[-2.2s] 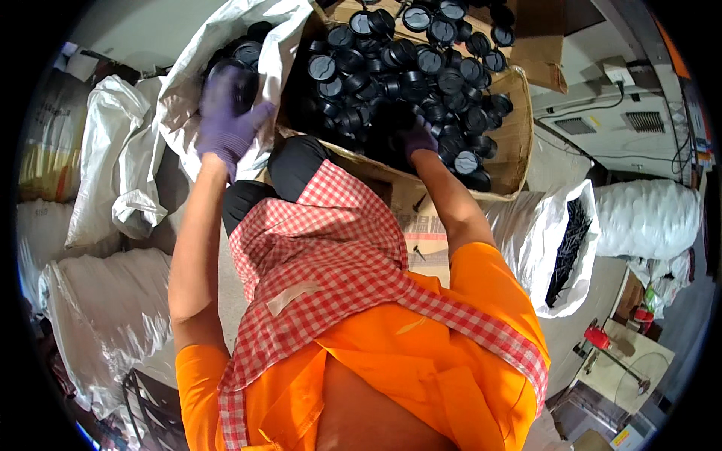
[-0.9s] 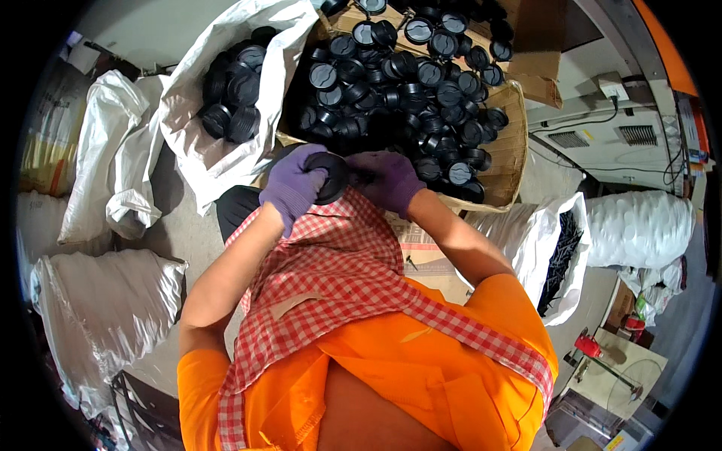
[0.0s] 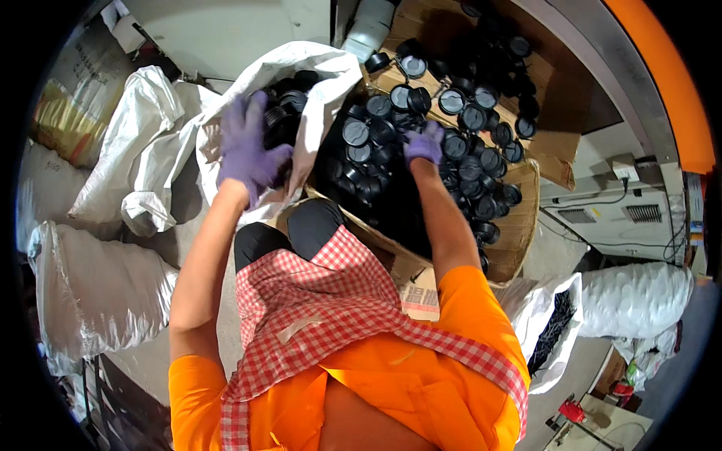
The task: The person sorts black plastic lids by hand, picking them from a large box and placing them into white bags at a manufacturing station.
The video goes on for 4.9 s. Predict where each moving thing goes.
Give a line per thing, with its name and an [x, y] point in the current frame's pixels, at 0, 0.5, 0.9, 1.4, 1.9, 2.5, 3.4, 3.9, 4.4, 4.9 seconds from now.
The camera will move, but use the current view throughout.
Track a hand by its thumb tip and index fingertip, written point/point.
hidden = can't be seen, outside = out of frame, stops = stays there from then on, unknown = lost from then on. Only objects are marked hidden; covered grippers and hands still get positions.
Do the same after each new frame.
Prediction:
black plastic lids: [411, 126] [384, 165] [339, 227] [311, 232] [317, 153] [293, 139] [293, 139] hidden hidden hidden
black plastic lids: hidden hidden hidden hidden [394, 131] [388, 160] [354, 239] [277, 145] hidden hidden
black plastic lids: hidden hidden hidden hidden hidden hidden hidden [376, 162] [337, 174] [329, 213]
bunch of black plastic sprues: hidden hidden hidden hidden hidden hidden [379, 208] [374, 216] [368, 225] [362, 235]
left hand: [283, 149]/[265, 100] [371, 182]/[373, 165] [331, 227]/[342, 208] [305, 246]/[333, 210] [304, 164]/[308, 121] [331, 191]/[330, 163] [339, 238]/[354, 209] [287, 132]/[288, 87] [345, 151]/[326, 123] [323, 192]/[321, 174]
right hand: [409, 138]/[417, 131] [399, 188]/[393, 180] [373, 232]/[359, 214] [398, 269]/[382, 262] [393, 142]/[395, 130] [394, 161]/[400, 157] [357, 204]/[356, 198] [377, 168]/[381, 162] [360, 225]/[347, 219] [341, 240]/[344, 222]

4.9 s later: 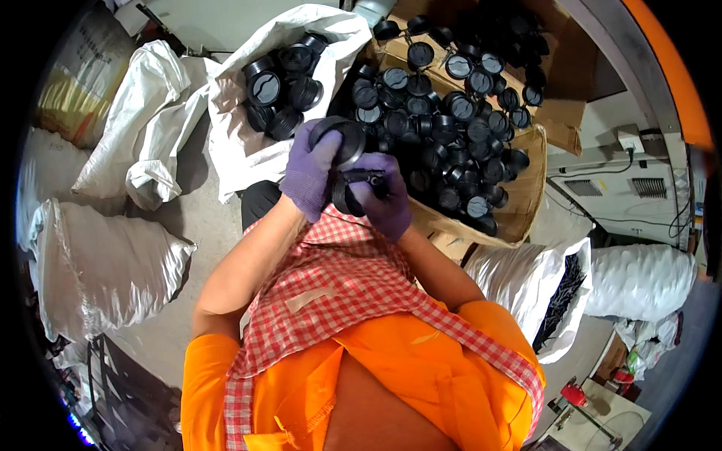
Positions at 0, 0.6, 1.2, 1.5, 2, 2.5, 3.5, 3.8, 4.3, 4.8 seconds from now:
white woven sack of lids: [282, 96] [282, 96] [282, 96] [282, 96] [282, 96] [283, 86] [274, 76] [268, 80] stops
black plastic lids: [342, 158] [337, 200] [369, 181] [372, 159] [253, 94] hidden hidden hidden hidden hidden
bunch of black plastic sprues: [375, 180] [368, 206] [401, 149] [515, 194] [595, 273] hidden hidden hidden hidden hidden
left hand: [336, 135]/[333, 121] [333, 219]/[343, 195] [364, 179]/[372, 153] [360, 140]/[384, 114] [263, 97]/[253, 65] [268, 109]/[260, 78] [189, 86]/[178, 82] [312, 155]/[328, 137] [307, 160]/[318, 146] [309, 165]/[323, 151]
right hand: [353, 186]/[357, 167] [361, 229]/[357, 220] [376, 145]/[379, 134] [514, 184]/[518, 176] [590, 271]/[597, 270] [334, 113]/[349, 101] [355, 60]/[360, 61] [452, 112]/[465, 109] [461, 118]/[467, 118] [457, 39]/[468, 26]

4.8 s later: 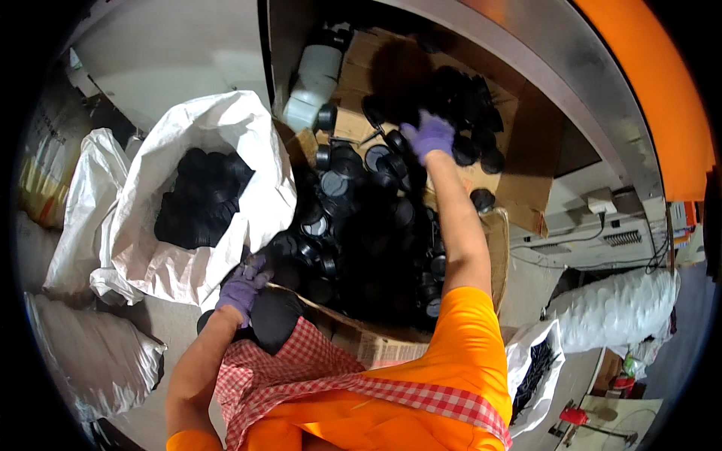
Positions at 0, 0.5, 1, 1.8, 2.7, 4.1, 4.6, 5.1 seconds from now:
black plastic lids: hidden hidden [421, 243] [297, 375] [237, 378] hidden hidden hidden
black plastic lids: hidden hidden hidden hidden hidden [303, 297] [307, 370] [319, 296]
left hand: [259, 290]/[270, 273] [259, 288]/[271, 271] [282, 291]/[288, 270] [293, 376]/[307, 353] [261, 394]/[269, 375] [292, 326]/[301, 299] [286, 382]/[301, 364] [311, 331]/[320, 304]
right hand: [404, 129]/[416, 110] [382, 260]/[386, 246] [413, 248]/[422, 235] [323, 374]/[308, 344] [327, 408]/[320, 405] [363, 321]/[365, 299] [324, 384]/[323, 375] [344, 260]/[333, 250]

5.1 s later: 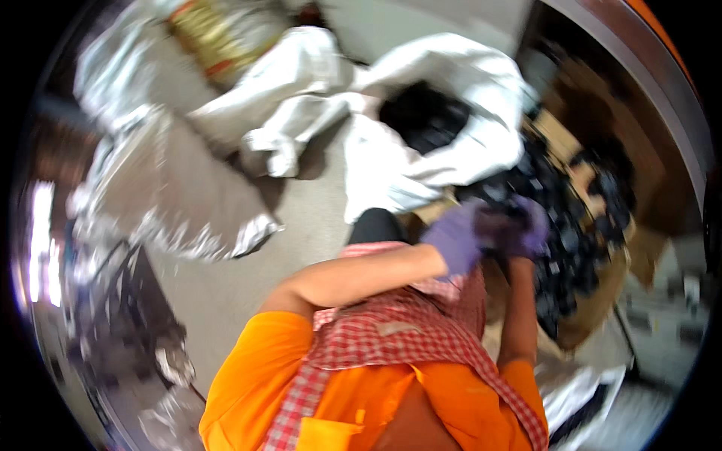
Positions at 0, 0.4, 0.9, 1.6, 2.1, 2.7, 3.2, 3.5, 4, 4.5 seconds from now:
black plastic lids: hidden [531, 207] [485, 221] [443, 233] [466, 161] hidden hidden hidden hidden hidden
black plastic lids: hidden hidden hidden hidden [512, 218] [514, 234] [466, 254] [471, 277] [478, 266] [464, 148]
left hand: [487, 243]/[508, 222] [456, 214]/[459, 175] [464, 228]/[476, 207] [441, 232]/[472, 209] [459, 168]/[480, 130] [496, 230]/[498, 226] [466, 250]/[477, 238] [458, 272]/[477, 254] [471, 268]/[497, 244] [471, 263]/[483, 237]
right hand: [520, 213]/[516, 201] [529, 200]/[536, 197] [512, 259]/[521, 241] [489, 302]/[474, 307] [500, 232]/[502, 220] [527, 246]/[533, 226] [492, 271]/[500, 245] [470, 287]/[475, 270] [496, 239]/[501, 226] [549, 261]/[552, 257]

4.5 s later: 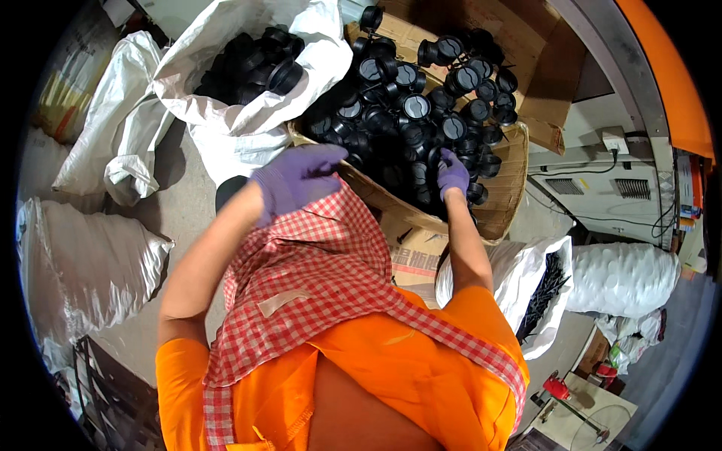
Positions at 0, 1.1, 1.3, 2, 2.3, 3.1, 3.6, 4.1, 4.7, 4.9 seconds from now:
black plastic lids: [442, 160] [279, 185] [330, 201] [289, 73] [289, 73] hidden hidden hidden hidden hidden
black plastic lids: hidden hidden hidden [405, 157] [351, 179] [353, 161] [296, 66] hidden hidden hidden
black plastic lids: hidden hidden hidden hidden hidden hidden [385, 147] [360, 133] [314, 214] [323, 241]
bunch of black plastic sprues: hidden hidden [379, 173] hidden hidden [386, 134] hidden hidden hidden hidden
left hand: [334, 189]/[341, 157] [268, 197]/[312, 150] [337, 207]/[354, 174] [350, 165]/[346, 143] [346, 172]/[351, 159] [334, 171]/[358, 142] [305, 103]/[316, 78] [349, 147]/[359, 136] [313, 218]/[325, 199] [293, 242]/[315, 227]
right hand: [439, 158]/[441, 153] [357, 191]/[355, 207] [356, 160]/[350, 156] [418, 173]/[417, 163] [367, 189]/[370, 172] [382, 131]/[380, 124] [368, 154]/[376, 142] [372, 147]/[371, 133] [329, 207]/[324, 182] [332, 271]/[327, 257]

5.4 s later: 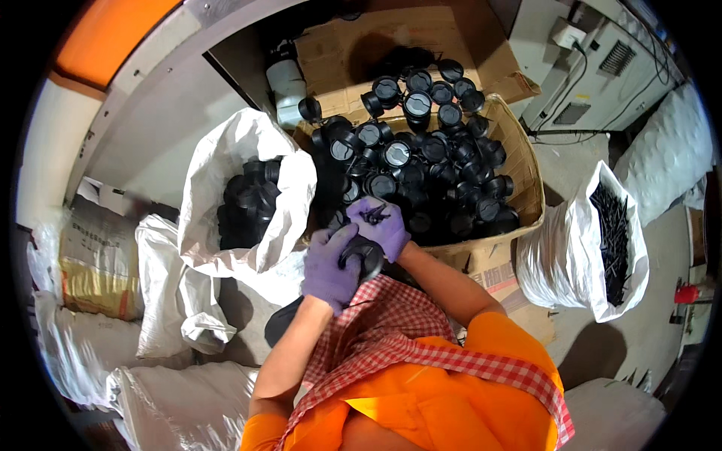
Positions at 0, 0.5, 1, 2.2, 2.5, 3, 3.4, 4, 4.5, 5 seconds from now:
black plastic lids: [361, 257] [253, 186] hidden hidden hidden hidden hidden hidden hidden hidden
black plastic lids: hidden [421, 127] [380, 131] [340, 213] [344, 217] [380, 275] hidden hidden hidden hidden
bunch of black plastic sprues: [375, 214] [395, 167] [412, 130] [380, 162] [367, 176] [426, 200] [619, 216] hidden hidden hidden
left hand: [350, 259]/[349, 229] [275, 214]/[244, 192] [355, 202]/[342, 182] [316, 204]/[326, 189] [330, 220]/[331, 202] [358, 266]/[364, 253] [237, 219]/[207, 196] [388, 270]/[397, 242] [398, 254]/[397, 240] [392, 250]/[395, 236]
right hand: [351, 219]/[349, 214] [420, 135]/[425, 127] [398, 133]/[402, 127] [355, 184]/[349, 182] [354, 191]/[345, 185] [419, 205]/[417, 197] [618, 206]/[636, 201] [533, 254]/[533, 245] [444, 350]/[446, 351] [449, 342]/[436, 343]

